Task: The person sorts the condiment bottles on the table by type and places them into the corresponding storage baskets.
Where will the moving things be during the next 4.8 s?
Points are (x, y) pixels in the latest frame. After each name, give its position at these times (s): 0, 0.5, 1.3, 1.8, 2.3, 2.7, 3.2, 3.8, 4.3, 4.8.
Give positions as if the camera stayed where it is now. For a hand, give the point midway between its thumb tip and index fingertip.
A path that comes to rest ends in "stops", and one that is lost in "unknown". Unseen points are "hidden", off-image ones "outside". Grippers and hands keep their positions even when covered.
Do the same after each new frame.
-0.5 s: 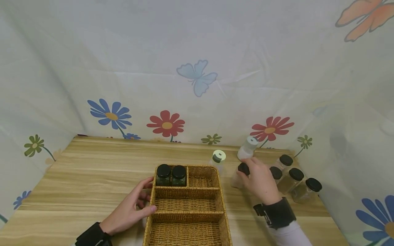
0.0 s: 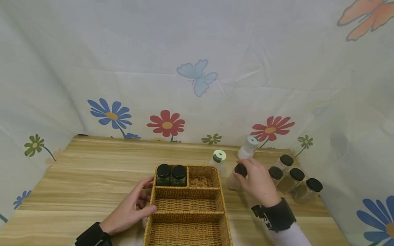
black-lidded jar of pale pink seasoning: (237, 177) (237, 173) (223, 167) (212, 169) (204, 172) (203, 171) (199, 171) (197, 173) stops
right hand: (238, 166) (237, 163) (224, 157) (213, 159) (205, 162) (204, 161) (198, 160) (196, 164) (196, 166) (194, 169)

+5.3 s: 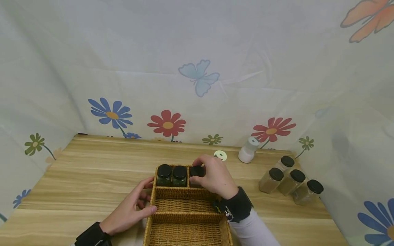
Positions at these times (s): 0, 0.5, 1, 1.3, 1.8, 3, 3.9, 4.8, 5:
right hand: (195, 171) (195, 173) (194, 172) (194, 172) (195, 172) (206, 164) (258, 153) (276, 155) (276, 155)

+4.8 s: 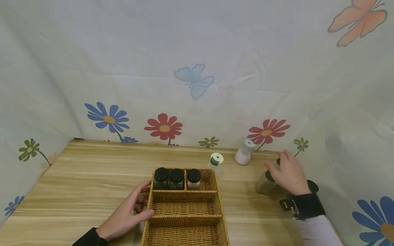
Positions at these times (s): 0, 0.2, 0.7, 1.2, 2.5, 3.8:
black-lidded jar of pale pink seasoning: (279, 163) (279, 163) (279, 163) (275, 166) (260, 168) (257, 170)
right hand: (272, 156) (272, 156) (272, 158) (269, 158) (265, 157) (261, 159)

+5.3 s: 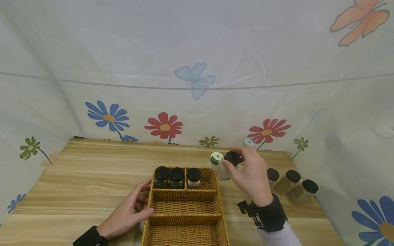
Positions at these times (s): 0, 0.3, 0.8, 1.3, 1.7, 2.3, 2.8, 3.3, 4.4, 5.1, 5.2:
black-lidded jar of pale pink seasoning: (227, 166) (222, 167) (214, 170) (211, 172) (210, 174) (209, 176) stops
right hand: (229, 156) (223, 156) (215, 159) (212, 162) (210, 167) (209, 171) (207, 173) stops

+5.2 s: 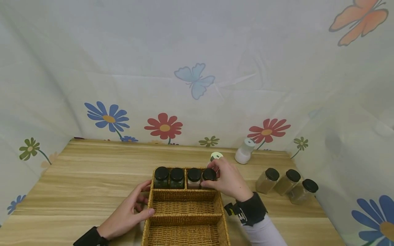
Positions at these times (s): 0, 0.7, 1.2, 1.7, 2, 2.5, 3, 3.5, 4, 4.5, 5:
right hand: (208, 175) (208, 175) (217, 171) (241, 167) (255, 167) (266, 167) (269, 169) (271, 172) stops

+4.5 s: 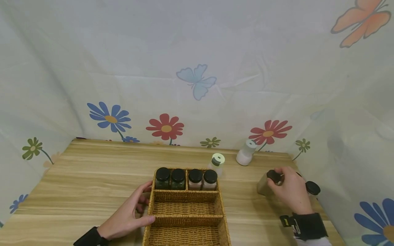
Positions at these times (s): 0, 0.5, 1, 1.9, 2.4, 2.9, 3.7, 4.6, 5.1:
black-lidded jar of brown spice: (268, 182) (268, 183) (267, 183) (251, 183) (216, 188) (189, 196) (166, 202) (158, 202) (158, 202)
right hand: (272, 174) (272, 174) (271, 173) (256, 172) (224, 177) (193, 185) (167, 198) (158, 198) (159, 199)

